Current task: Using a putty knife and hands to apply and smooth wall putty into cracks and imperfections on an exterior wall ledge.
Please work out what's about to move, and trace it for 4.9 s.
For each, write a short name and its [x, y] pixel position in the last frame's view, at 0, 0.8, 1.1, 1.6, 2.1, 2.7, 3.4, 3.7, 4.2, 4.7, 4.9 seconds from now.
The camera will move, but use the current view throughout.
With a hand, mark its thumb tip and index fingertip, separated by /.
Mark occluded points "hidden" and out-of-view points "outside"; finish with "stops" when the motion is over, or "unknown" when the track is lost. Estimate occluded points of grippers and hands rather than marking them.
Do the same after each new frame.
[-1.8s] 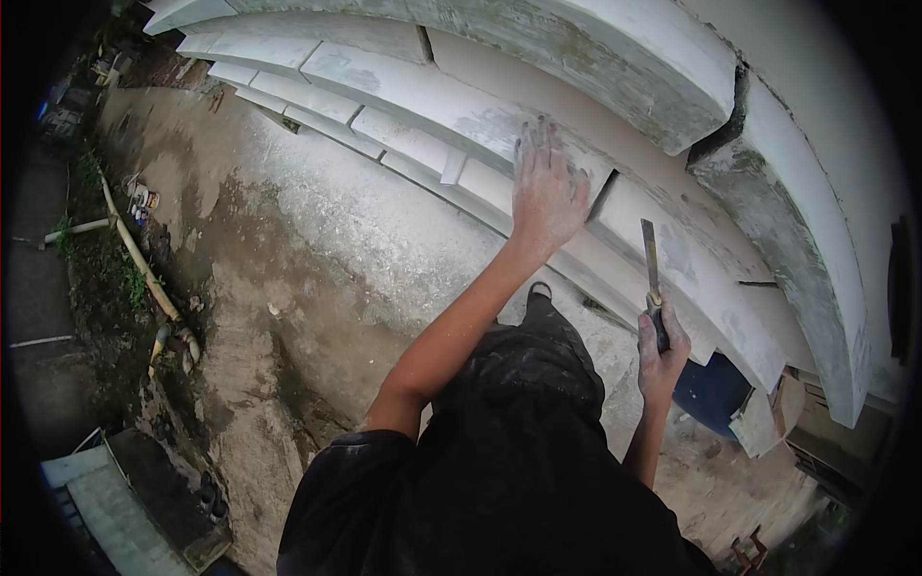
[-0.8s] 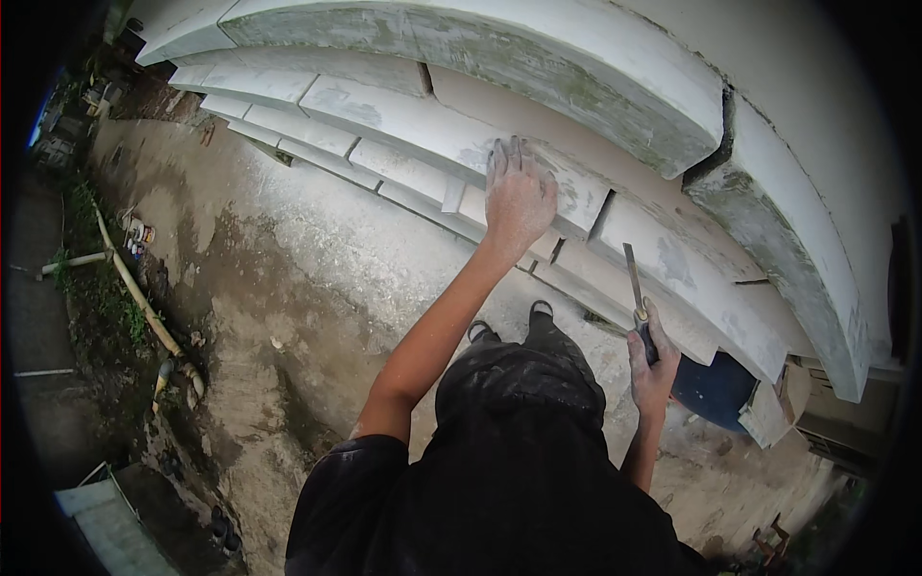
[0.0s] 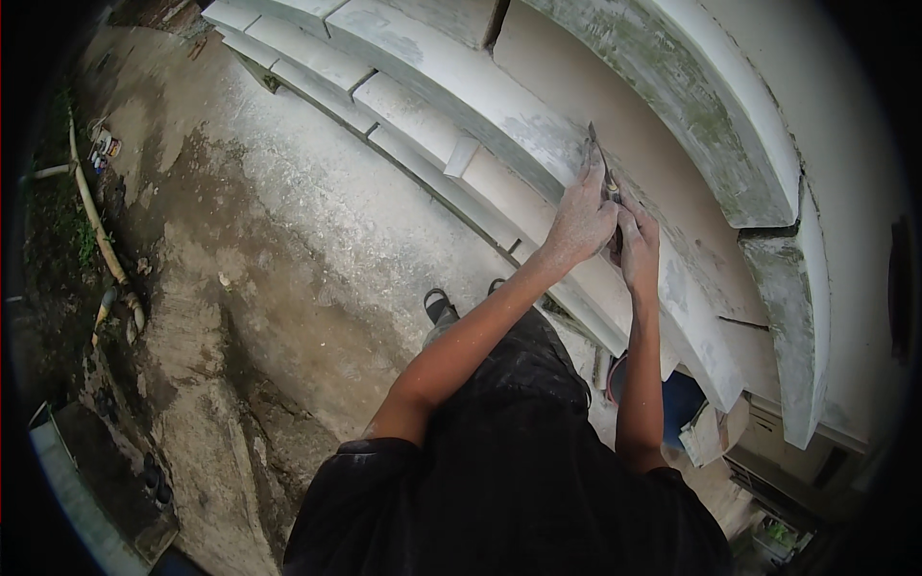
narrow putty knife with black handle: [608, 181] [609, 171] [604, 171] [600, 167] [599, 173] [591, 159] [599, 170] [601, 165] [591, 159] stops
left hand: [607, 201]/[592, 144] [620, 197]/[598, 145] [610, 196]/[598, 162] [611, 188]/[600, 162] [615, 187]/[606, 166] [608, 173]/[593, 152] [612, 184]/[598, 163] [612, 171]/[590, 129] [603, 169]/[586, 134] [611, 173]/[590, 141] [609, 175]/[591, 141]
right hand: [617, 211]/[613, 181] [617, 196]/[613, 174] [612, 197]/[610, 173] [610, 199]/[606, 177] [600, 200]/[599, 206] [591, 187]/[588, 180] [594, 193]/[586, 196] [603, 186]/[593, 191] [589, 180]/[583, 170] [594, 183]/[591, 171] [593, 179]/[590, 178]

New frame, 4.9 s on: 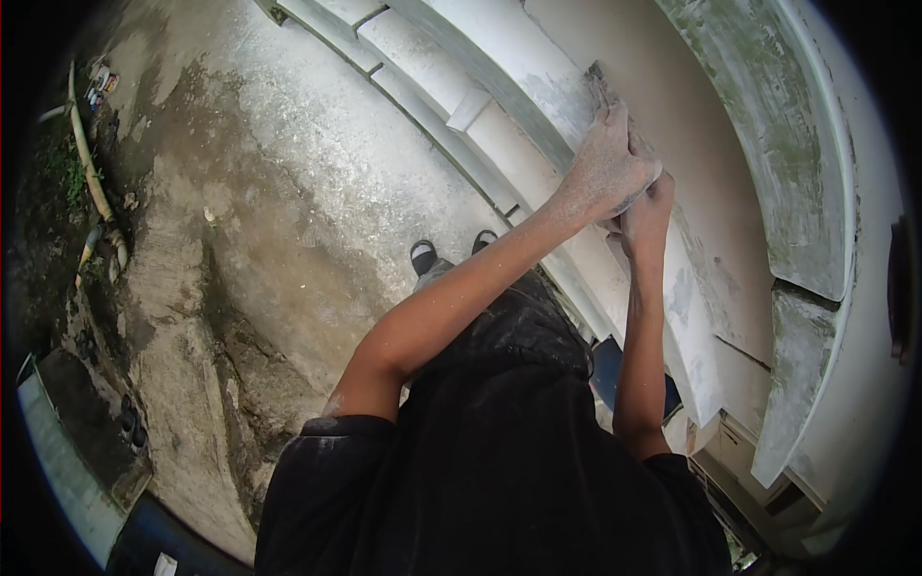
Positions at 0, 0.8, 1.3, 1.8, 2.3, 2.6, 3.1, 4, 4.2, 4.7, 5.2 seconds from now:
narrow putty knife with black handle: [625, 138] [618, 130] [667, 218] [670, 278] [654, 316] [661, 335] [657, 357] [649, 238] [624, 156] [619, 139] [620, 140]
left hand: [640, 163]/[625, 119] [643, 149]/[624, 108] [582, 106]/[548, 51] [650, 242]/[640, 176] [652, 269]/[666, 213] [639, 213]/[626, 150] [653, 304]/[674, 270] [632, 201]/[623, 153] [637, 169]/[605, 113] [647, 142]/[614, 101] [648, 155]/[624, 105]
right hand: [619, 162]/[615, 159] [620, 154]/[611, 136] [667, 239]/[672, 214] [662, 301]/[672, 273] [646, 336]/[656, 309] [652, 352]/[663, 328] [649, 372]/[658, 349] [636, 272]/[648, 237] [621, 196]/[623, 167] [608, 162]/[609, 143] [613, 165]/[621, 150]

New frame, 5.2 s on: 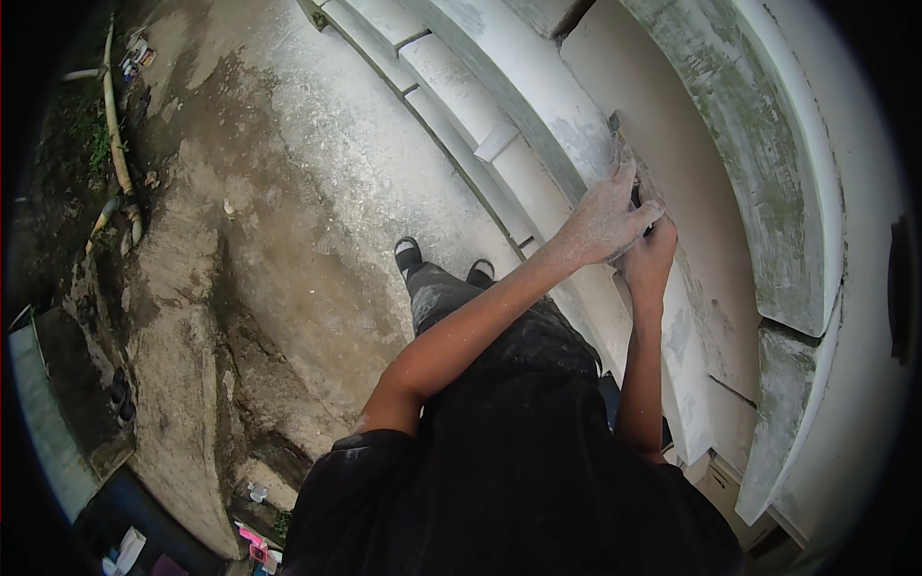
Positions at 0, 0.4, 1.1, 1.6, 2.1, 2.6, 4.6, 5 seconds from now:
narrow putty knife with black handle: [632, 180] [629, 168] [636, 296] [659, 349] [660, 374] [656, 375] [640, 190] [644, 202]
left hand: [657, 196]/[639, 147] [657, 196]/[628, 150] [627, 208]/[611, 151] [604, 169]/[589, 115] [638, 254]/[638, 200] [652, 304]/[674, 263] [667, 219]/[631, 143] [668, 219]/[636, 139]
right hand: [624, 202]/[632, 189] [627, 200]/[630, 184] [619, 318]/[643, 303] [644, 367]/[666, 351] [645, 392]/[666, 376] [639, 393]/[658, 377] [631, 214]/[630, 193] [633, 221]/[629, 204]

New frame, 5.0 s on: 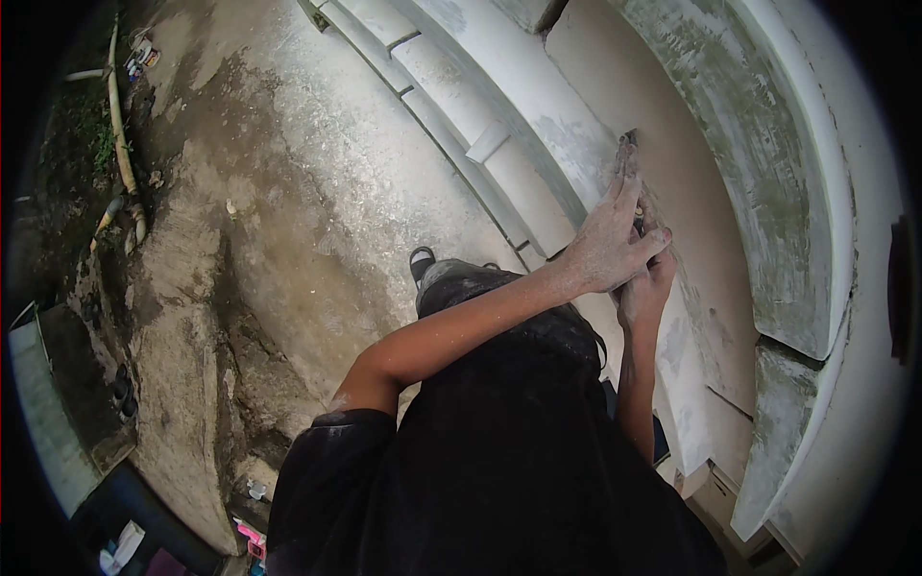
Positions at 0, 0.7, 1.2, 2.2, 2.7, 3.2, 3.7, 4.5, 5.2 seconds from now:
narrow putty knife with black handle: [638, 210] [641, 207] [637, 202] [644, 196] [636, 189] [639, 192] stops
left hand: [662, 228]/[629, 143] [671, 230]/[629, 142] [658, 228]/[623, 140] [664, 221]/[639, 140] [657, 213]/[626, 139] [655, 184]/[624, 125] [647, 181]/[620, 137] [653, 210]/[623, 141] [644, 192]/[622, 146]
right hand: [626, 230]/[624, 212] [639, 221]/[637, 194] [622, 223]/[630, 193] [634, 224]/[637, 197] [629, 225]/[625, 204] [631, 199]/[622, 193] [632, 205]/[621, 203] [637, 221]/[631, 207] [633, 219]/[629, 210]

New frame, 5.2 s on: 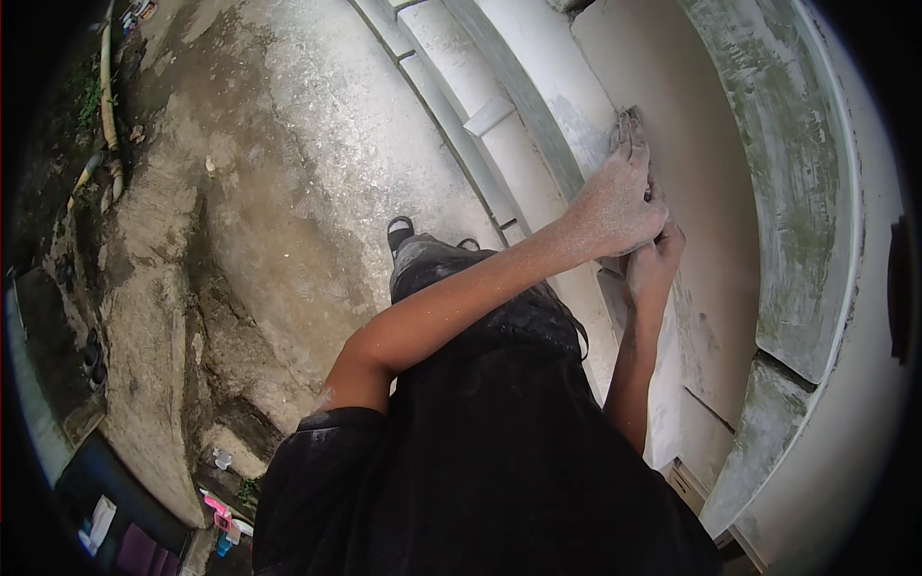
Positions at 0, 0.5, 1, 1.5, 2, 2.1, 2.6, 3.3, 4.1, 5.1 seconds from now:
narrow putty knife with black handle: [647, 189] [650, 187] [653, 196] [652, 197] [649, 180] [671, 218] [664, 304] [650, 363] [652, 285] [651, 191]
left hand: [650, 189]/[631, 140] [649, 196]/[640, 158] [663, 197]/[663, 159] [657, 206]/[657, 157] [644, 180]/[645, 126] [620, 129]/[609, 73] [636, 287]/[643, 220] [623, 319]/[653, 280] [624, 236]/[633, 207] [652, 181]/[639, 124]
right hand: [634, 214]/[630, 204] [635, 214]/[628, 210] [634, 222]/[628, 209] [639, 210]/[644, 178] [642, 209]/[651, 177] [663, 239]/[671, 209] [649, 322]/[667, 298] [633, 376]/[656, 357] [629, 312]/[656, 281] [637, 213]/[646, 180]

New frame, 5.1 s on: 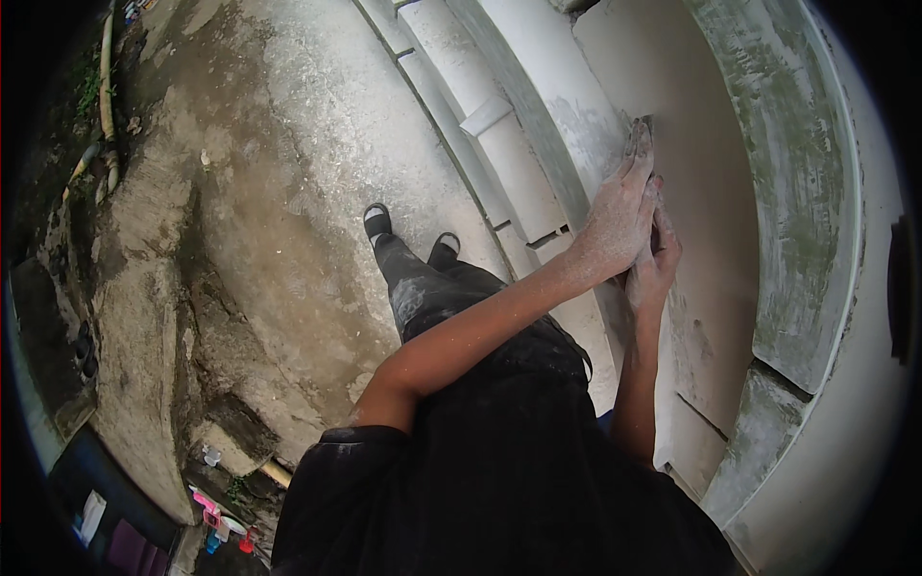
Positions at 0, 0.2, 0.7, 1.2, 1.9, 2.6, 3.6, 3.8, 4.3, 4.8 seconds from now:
narrow putty knife with black handle: [648, 194] [648, 191] [645, 165] [639, 151] [634, 155] [620, 117] [641, 198] [647, 204] [649, 202] [651, 197]
left hand: [650, 184]/[638, 126] [653, 183]/[636, 123] [650, 171]/[634, 112] [643, 154]/[633, 108] [635, 132]/[632, 103] [621, 108]/[618, 83] [648, 191]/[628, 131] [652, 189]/[637, 129] [653, 190]/[639, 137] [658, 188]/[641, 129]
right hand: [634, 216]/[643, 183] [636, 212]/[643, 181] [636, 197]/[640, 170] [629, 177]/[637, 145] [624, 171]/[625, 145] [610, 139]/[617, 107] [637, 219]/[644, 186] [644, 220]/[650, 187] [636, 219]/[645, 188] [647, 214]/[652, 187]

